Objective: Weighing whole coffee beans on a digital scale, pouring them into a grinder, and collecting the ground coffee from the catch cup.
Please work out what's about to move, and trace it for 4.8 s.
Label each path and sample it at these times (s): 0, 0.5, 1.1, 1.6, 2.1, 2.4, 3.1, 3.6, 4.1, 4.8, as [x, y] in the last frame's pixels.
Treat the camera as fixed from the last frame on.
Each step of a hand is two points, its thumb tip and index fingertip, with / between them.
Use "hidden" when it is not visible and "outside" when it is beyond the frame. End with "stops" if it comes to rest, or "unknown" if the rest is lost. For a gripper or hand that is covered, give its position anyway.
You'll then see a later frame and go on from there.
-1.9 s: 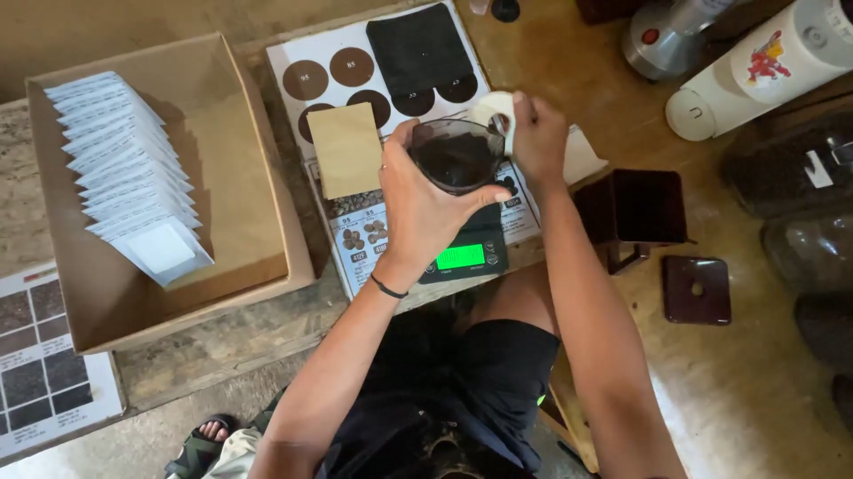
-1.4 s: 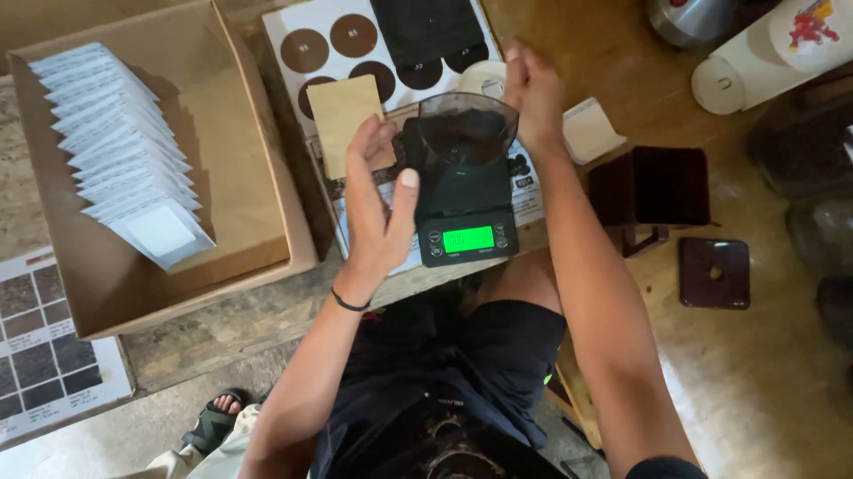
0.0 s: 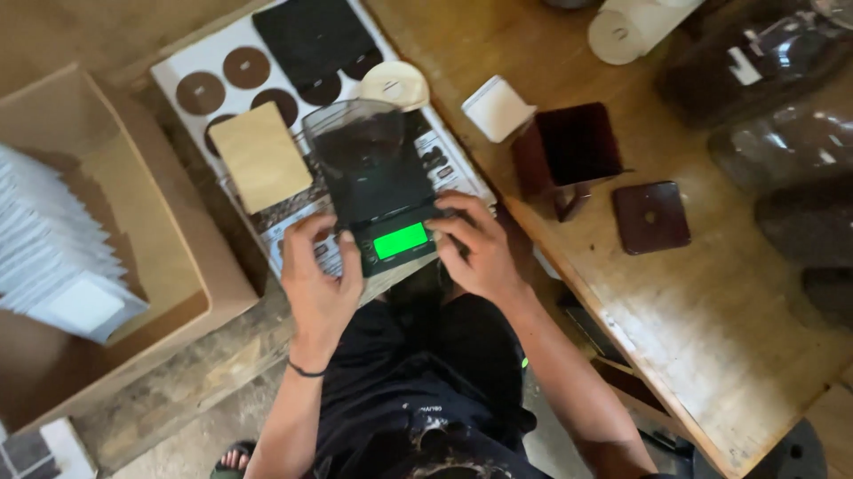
dark red square catch cup: [568, 154] [568, 154] [568, 154] [572, 157] [572, 154] [554, 119] [538, 73] stops
glass clip-top jar of coffee beans: [740, 60] [740, 60] [725, 56] [724, 64] [669, 112] [671, 111] [600, 149] [611, 158] [593, 157] [593, 157]
left hand: [342, 235]/[329, 218] [425, 236]/[425, 229] [604, 205]/[602, 161] [588, 198]/[556, 131] [580, 186]/[557, 99] [562, 159]/[528, 77] [543, 126]/[509, 46] [704, 94]/[721, 57] [743, 155]/[763, 74] [742, 139]/[758, 75]
right hand: [436, 230]/[426, 225] [580, 182]/[577, 180] outside [772, 13]/outside [707, 70]/[806, 0] [705, 76]/[801, 7] [630, 152]/[703, 45] [628, 163]/[739, 145] [640, 173]/[674, 196] [632, 189]/[675, 202]

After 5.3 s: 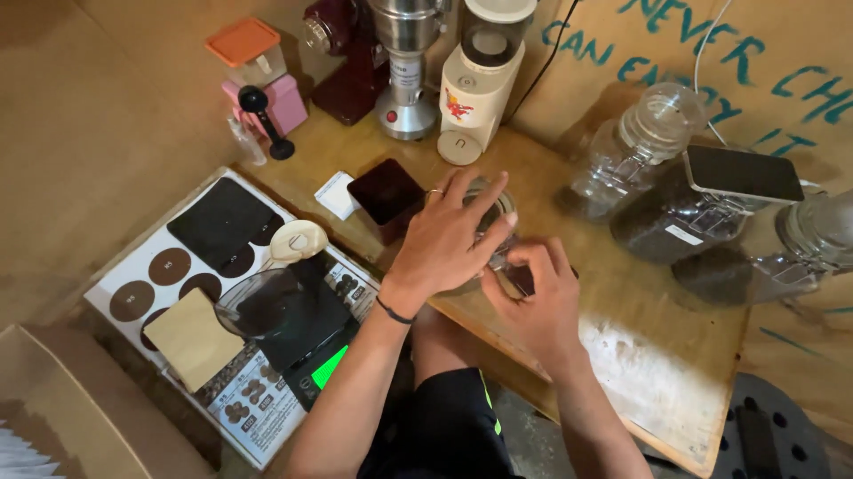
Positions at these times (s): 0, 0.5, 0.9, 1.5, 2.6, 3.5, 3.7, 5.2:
white plastic measuring scoop: hidden hidden outside outside [780, 180] [490, 216] [469, 221] [477, 214]
left hand: [507, 220]/[507, 177] [509, 224]/[504, 177] [518, 224]/[511, 178] [526, 224]/[522, 182] [532, 260]/[507, 179] [427, 122]/[436, 132] [430, 141]/[434, 141] [449, 257]/[430, 220]
right hand: [487, 268]/[512, 261] [498, 254]/[502, 248] [679, 202]/[683, 193] outside outside/[799, 209] [503, 207]/[513, 193] [478, 222]/[481, 215] [503, 189]/[494, 182]

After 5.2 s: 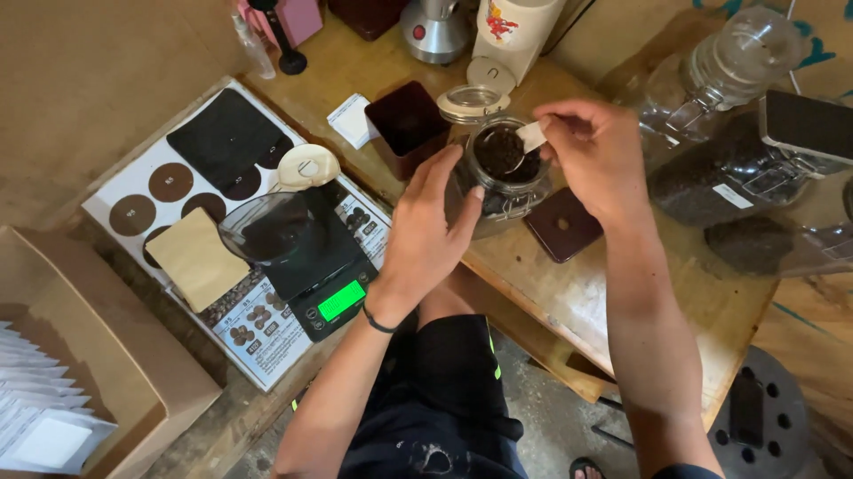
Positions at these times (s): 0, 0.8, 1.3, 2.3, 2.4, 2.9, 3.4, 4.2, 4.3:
white plastic measuring scoop: [517, 144] [462, 112] [250, 194] [519, 120] [506, 133] [508, 136] [511, 139] [484, 115] [433, 129]
left hand: [478, 191]/[460, 147] [409, 235]/[388, 239] [275, 289]/[263, 306] [338, 272]/[347, 279] [377, 267]/[385, 267] [476, 264]/[474, 232] [475, 270]/[472, 243] [412, 259]/[415, 239] [372, 270]/[368, 255]
right hand: [547, 118]/[537, 109] [493, 87]/[485, 79] [279, 173]/[264, 162] [549, 108]/[536, 99] [533, 126]/[518, 120] [484, 163]/[473, 168] [533, 112]/[524, 103] [517, 86]/[511, 80] [464, 99]/[455, 94]

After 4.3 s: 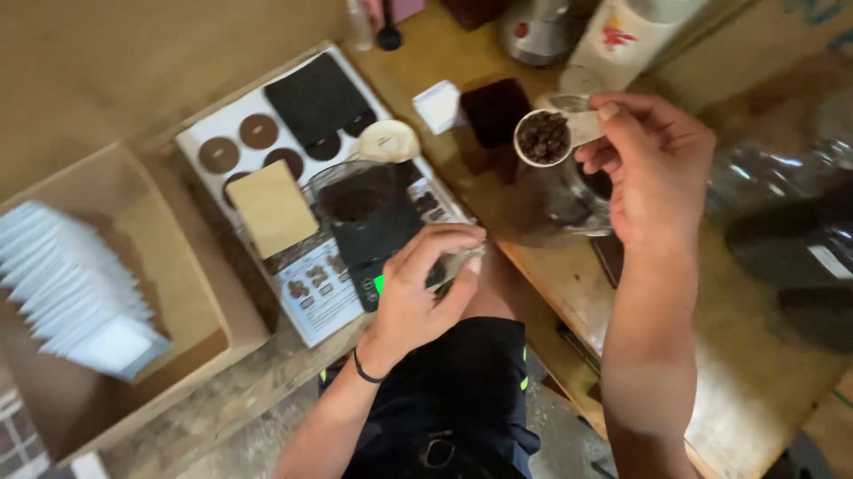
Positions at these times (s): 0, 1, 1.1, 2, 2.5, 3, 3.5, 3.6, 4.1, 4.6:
white plastic measuring scoop: [558, 133] [337, 174] [339, 180] [600, 124] [612, 161] [603, 173] [641, 147] [644, 146] [637, 125] [450, 140]
left hand: [475, 260]/[476, 245] [307, 249]/[307, 239] [304, 251]/[305, 241] [417, 238]/[418, 231] [541, 260]/[549, 239] [569, 276]/[573, 248] [571, 278]/[572, 251] [570, 276]/[570, 251] [537, 270]/[545, 236] [367, 242]/[368, 235]
right hand: [601, 110]/[593, 103] [367, 188]/[357, 187] [366, 198]/[357, 198] [648, 125]/[661, 117] [622, 164]/[622, 161] [617, 175]/[607, 166] [683, 126]/[680, 117] [685, 127]/[685, 118] [679, 117]/[688, 120] [487, 135]/[491, 127]

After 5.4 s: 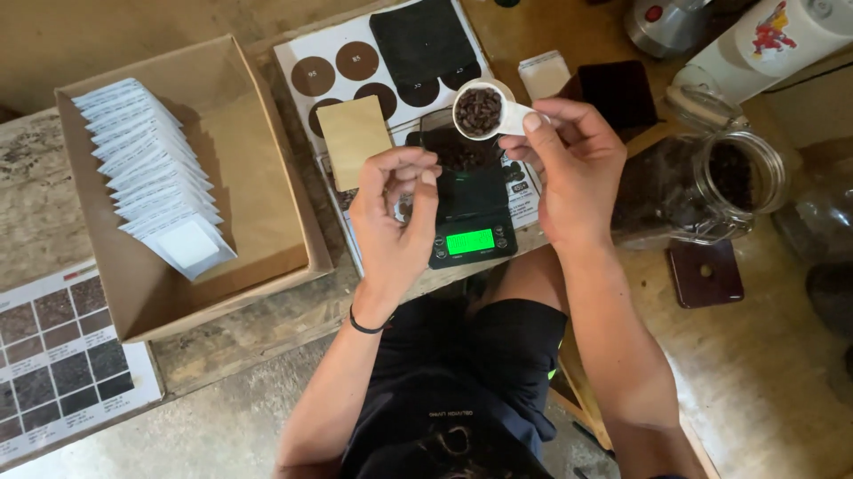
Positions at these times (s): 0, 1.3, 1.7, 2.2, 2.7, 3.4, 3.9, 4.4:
white plastic measuring scoop: [494, 113] [828, 144] [730, 173] [756, 172] [792, 157] [521, 118] [499, 123] [501, 119]
left hand: [424, 176]/[419, 156] [579, 230]/[596, 200] [677, 296]/[693, 254] [682, 283]/[700, 236] [670, 290]/[687, 251] [405, 183]/[408, 167] [415, 186]/[416, 160] [417, 185]/[422, 155]
right hand: [533, 118]/[538, 104] outside [742, 176]/[737, 172] [796, 153]/[795, 145] [846, 155]/outside [555, 119]/[561, 110] [528, 126]/[533, 119] [529, 151]/[519, 153]

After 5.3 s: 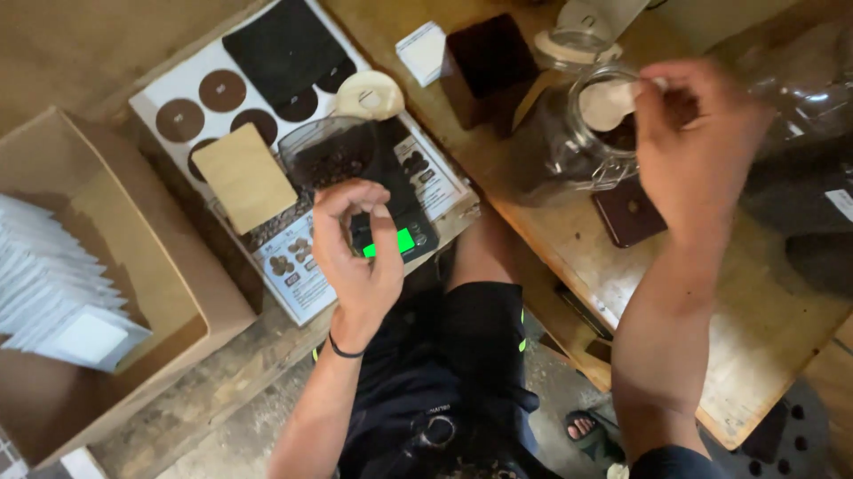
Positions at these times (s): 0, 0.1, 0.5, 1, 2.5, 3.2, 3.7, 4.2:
glass clip-top jar of coffee beans: [580, 134] [580, 134] [580, 134] [580, 134] [580, 134] [580, 134] [580, 134] [597, 141]
white plastic measuring scoop: [614, 101] [603, 110] [604, 118] [656, 63] [321, 138] [399, 134] [659, 89] [655, 106]
left hand: [370, 206]/[371, 199] [402, 210]/[402, 196] [553, 238]/[560, 193] [474, 232]/[482, 197] [272, 214]/[257, 200] [282, 204]/[263, 189] [502, 134]/[496, 100] [590, 36]/[551, 72]
right hand: [643, 82]/[641, 76] [619, 96]/[618, 88] [619, 97]/[612, 93] [711, 44]/[723, 43] [355, 158]/[358, 159] [425, 129]/[440, 103] [702, 64]/[713, 51] [687, 105]/[692, 100]

